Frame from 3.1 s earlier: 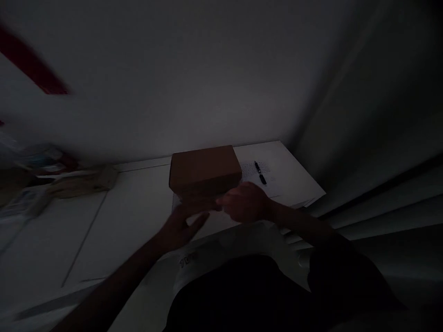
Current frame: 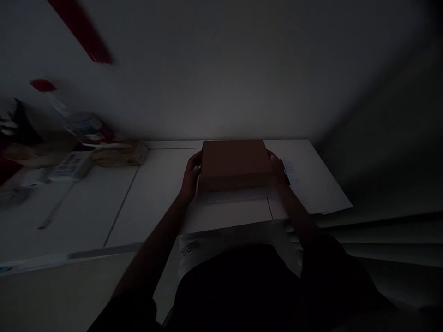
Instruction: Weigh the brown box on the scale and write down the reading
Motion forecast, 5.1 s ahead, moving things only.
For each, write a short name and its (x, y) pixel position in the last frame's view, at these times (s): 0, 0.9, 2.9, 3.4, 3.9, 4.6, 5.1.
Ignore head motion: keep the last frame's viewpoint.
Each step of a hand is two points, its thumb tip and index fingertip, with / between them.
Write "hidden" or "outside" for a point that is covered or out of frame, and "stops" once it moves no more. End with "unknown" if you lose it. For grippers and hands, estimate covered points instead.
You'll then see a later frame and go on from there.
brown cardboard box: (236, 164) (234, 163) (168, 159) (134, 180) (138, 182) stops
left hand: (196, 167)/(202, 151) (197, 167)/(202, 152) (105, 176)/(119, 156) (75, 203)/(80, 184) (87, 207)/(82, 186) (75, 212)/(30, 194) unknown
right hand: (271, 155)/(262, 150) (271, 155)/(261, 150) (200, 147)/(194, 138) (158, 164)/(156, 153) (159, 166)/(160, 156) (193, 159)/(195, 162) (267, 155)/(271, 155)

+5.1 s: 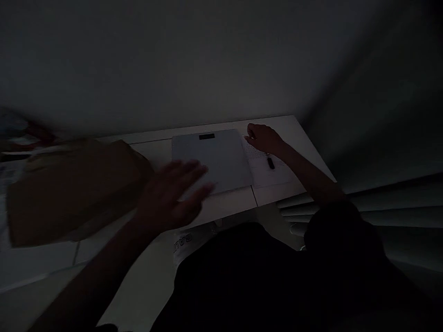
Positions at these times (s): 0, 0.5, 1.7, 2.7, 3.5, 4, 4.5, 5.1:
black pen: (269, 158) (269, 157) (285, 147) (281, 149) (281, 148) (280, 148) (281, 152) (275, 157)
right hand: (247, 139)/(251, 138) (266, 152)/(264, 146) (265, 147)/(268, 154) (263, 149)/(268, 155) (263, 149)/(269, 155) (263, 149)/(269, 155) (277, 143)/(272, 140) (277, 150)/(266, 145)

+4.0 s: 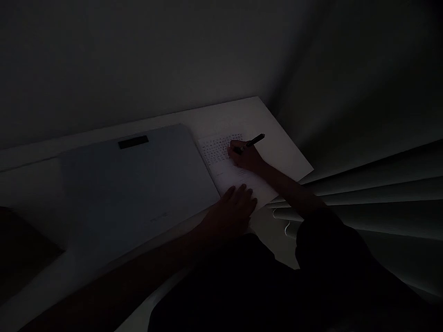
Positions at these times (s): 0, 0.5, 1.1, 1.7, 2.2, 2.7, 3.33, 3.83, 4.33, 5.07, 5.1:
brown cardboard box: (22, 251) (22, 251) (22, 251) (22, 251) (22, 251) outside outside outside outside (121, 177) (121, 178)
black pen: (249, 144) (251, 149) (245, 155) stops
left hand: (249, 217)/(255, 201) (250, 219)/(254, 201) (254, 220)/(256, 200) (249, 243)/(256, 216) unknown
right hand: (227, 148)/(237, 155) (244, 137)/(238, 135) (246, 144)/(232, 140) (224, 138)/(207, 128) outside/(0, 188) outside outside unknown

